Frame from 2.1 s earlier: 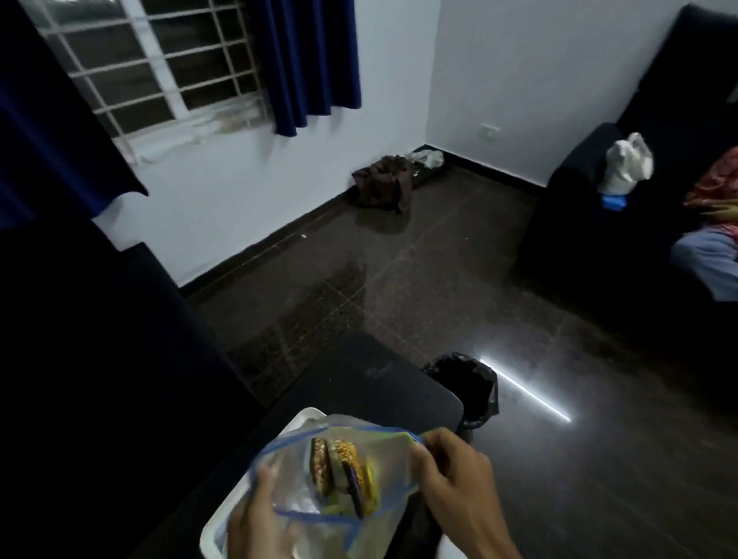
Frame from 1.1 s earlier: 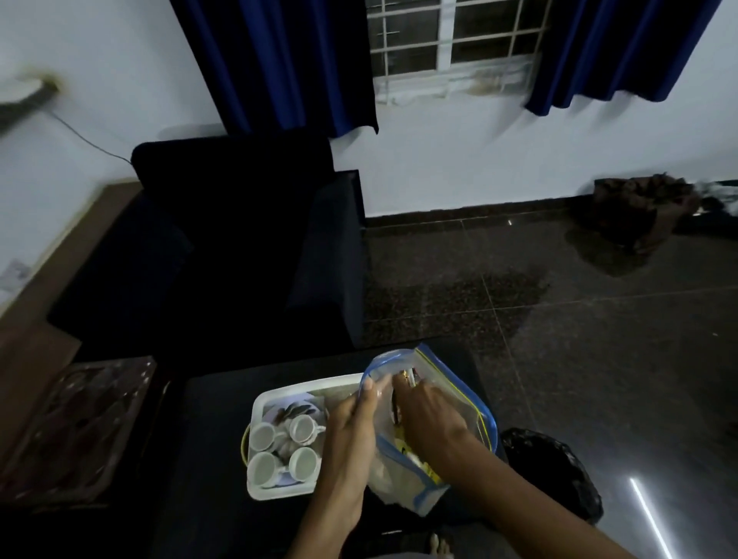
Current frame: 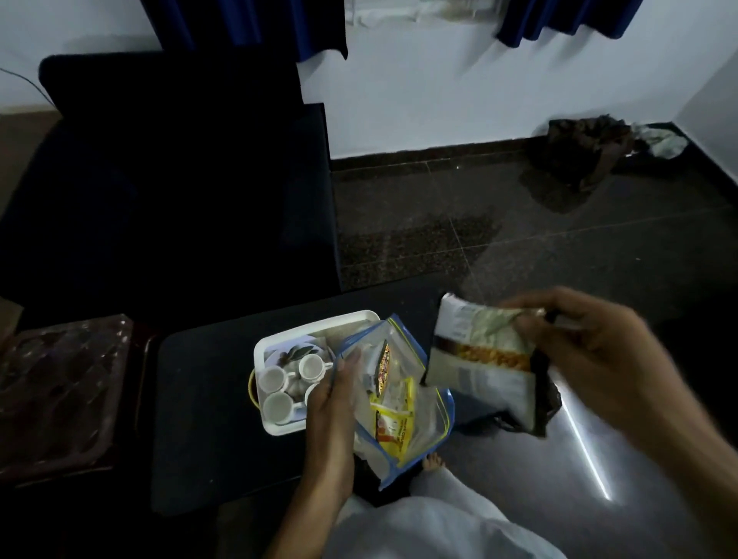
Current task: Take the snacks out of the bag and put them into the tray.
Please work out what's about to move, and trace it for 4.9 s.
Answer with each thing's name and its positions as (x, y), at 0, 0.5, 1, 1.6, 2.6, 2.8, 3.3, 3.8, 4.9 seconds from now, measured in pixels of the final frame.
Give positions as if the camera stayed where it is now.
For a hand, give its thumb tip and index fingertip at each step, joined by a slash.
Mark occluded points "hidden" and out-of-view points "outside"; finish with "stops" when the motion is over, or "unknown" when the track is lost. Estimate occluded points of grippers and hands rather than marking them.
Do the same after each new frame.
clear zip bag with blue seal: (392, 398) (386, 400) (407, 409) (399, 392) (324, 437) (329, 439) (325, 442) (361, 427) (406, 394)
brown Mixture snack packet: (487, 360) (468, 322) (437, 324) (433, 335) stops
green snack packet: (382, 369) (378, 374) (402, 385) (386, 371) hidden hidden hidden (454, 355) (450, 371)
yellow Zoff soya chunks packet: (393, 422) (402, 414) (425, 399) (414, 399) (321, 465) (336, 471) (317, 445) (373, 429) (408, 411)
left hand: (355, 354)/(366, 346) (332, 388)/(352, 376) (354, 417)/(373, 400) (360, 370)/(357, 377) (281, 399)/(301, 390) (287, 406)/(307, 409) (296, 410)/(311, 405) (312, 420)/(329, 405) (370, 376)/(382, 369)
right hand: (522, 324)/(502, 310) (478, 311)/(466, 305) (435, 327)/(424, 325) (432, 307)/(426, 302) (319, 414)/(306, 395) (324, 418)/(317, 398) (361, 441)/(336, 427) (463, 352)/(465, 364) (407, 410)/(392, 422)

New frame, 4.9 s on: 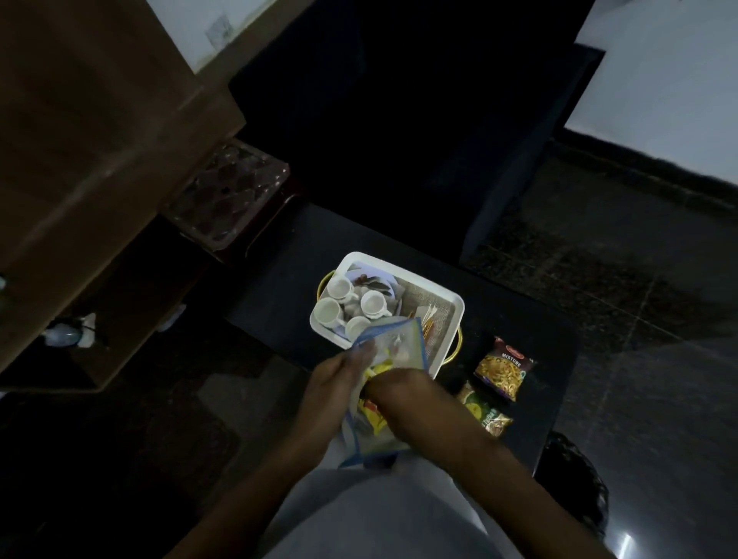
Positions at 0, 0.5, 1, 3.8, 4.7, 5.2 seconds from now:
clear zip bag with blue seal: (386, 386) (381, 367) (327, 350) (371, 391) (318, 337) (338, 337)
yellow Zoff soya chunks packet: (375, 401) (396, 357) (366, 353) (522, 327) stops
left hand: (370, 343)/(385, 347) (349, 315)/(373, 319) (293, 287)/(318, 296) (328, 356)/(350, 357) (330, 287)/(353, 318) (271, 316)/(308, 330)
right hand: (378, 399)/(360, 396) (371, 382)/(381, 341) (335, 378)/(345, 346) (541, 338)/(537, 343) (317, 324)/(339, 287) (369, 329)/(369, 314)

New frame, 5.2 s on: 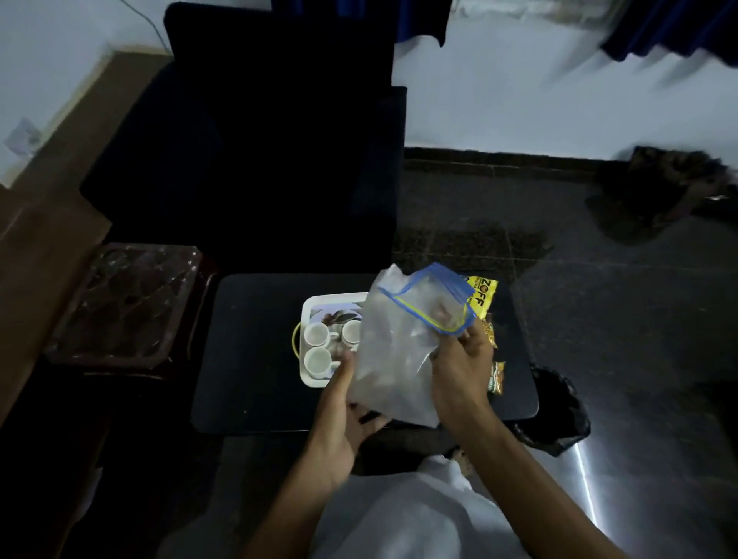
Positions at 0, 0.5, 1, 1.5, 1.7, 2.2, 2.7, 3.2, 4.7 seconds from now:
clear zip bag with blue seal: (409, 343) (420, 376) (530, 382) (608, 388) (591, 388) (543, 393) (554, 372) hidden hidden
green snack packet: (496, 378) (496, 378) (496, 378) (496, 378) (496, 378) (496, 378) (496, 378) (481, 371) (402, 318)
left hand: (358, 352)/(377, 355) (435, 353)/(422, 333) (532, 369)/(533, 351) (625, 384)/(609, 375) (593, 378)/(590, 376) (556, 416)/(550, 401) (544, 367)/(543, 363) (477, 381)/(470, 371) (396, 314)/(380, 293)
right hand: (437, 320)/(435, 307) (427, 394)/(423, 389) (523, 414)/(549, 351) (625, 414)/(618, 382) (602, 415)/(595, 386) (552, 420)/(552, 395) (559, 380)/(557, 371) (490, 371)/(494, 377) (400, 325)/(400, 314)

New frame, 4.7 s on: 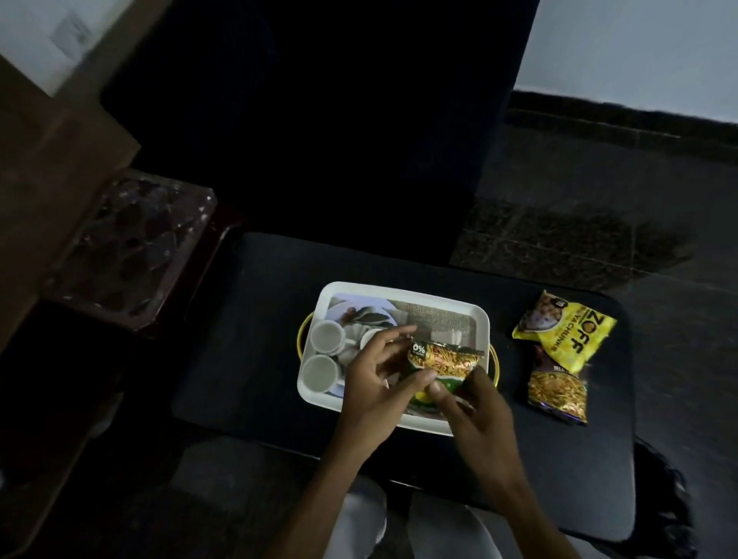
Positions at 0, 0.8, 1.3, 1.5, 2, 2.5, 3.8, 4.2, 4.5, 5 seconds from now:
green snack packet: (441, 371) (346, 293) (338, 286) stops
yellow Zoff soya chunks packet: (564, 330) (564, 330) (564, 330) (564, 330) (564, 330) (566, 331) (412, 279) (403, 288) stops
left hand: (431, 369)/(412, 326) (327, 286)/(326, 288) (318, 286)/(319, 279) (314, 286)/(317, 276) (458, 302)/(464, 294) (552, 318)/(542, 303) (396, 290)/(387, 283) (383, 294)/(380, 289) (394, 285)/(377, 265) (530, 342)/(535, 320)
right hand: (432, 387)/(439, 364) (339, 292)/(355, 287) (339, 290)/(357, 275) (352, 284)/(374, 269) (490, 321)/(508, 310) (583, 329)/(592, 334) (414, 290)/(432, 282) (405, 302)/(428, 290) (419, 290)/(448, 278) (530, 356)/(538, 342)

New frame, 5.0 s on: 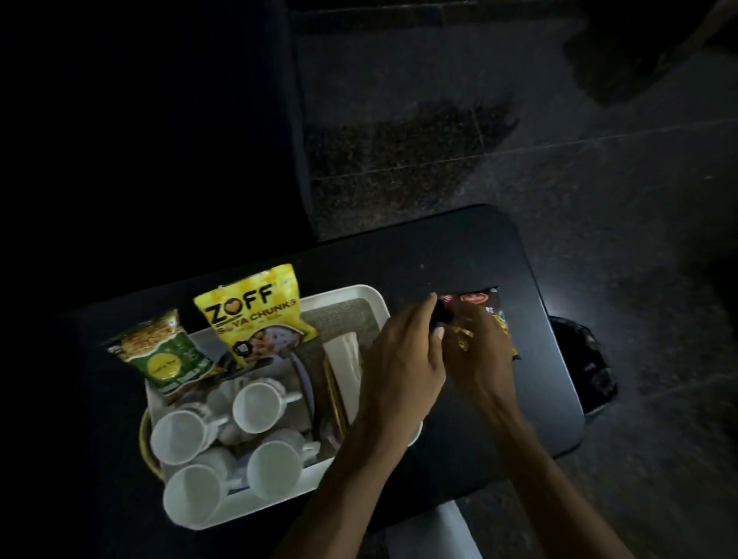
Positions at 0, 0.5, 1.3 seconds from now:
brown Mixture snack packet: (477, 320) (476, 324) (421, 279)
left hand: (439, 322)/(433, 287) (477, 321)/(438, 308) (399, 282)/(375, 258)
right hand: (443, 326)/(445, 305) (491, 327)/(498, 311) (423, 293)/(431, 272)

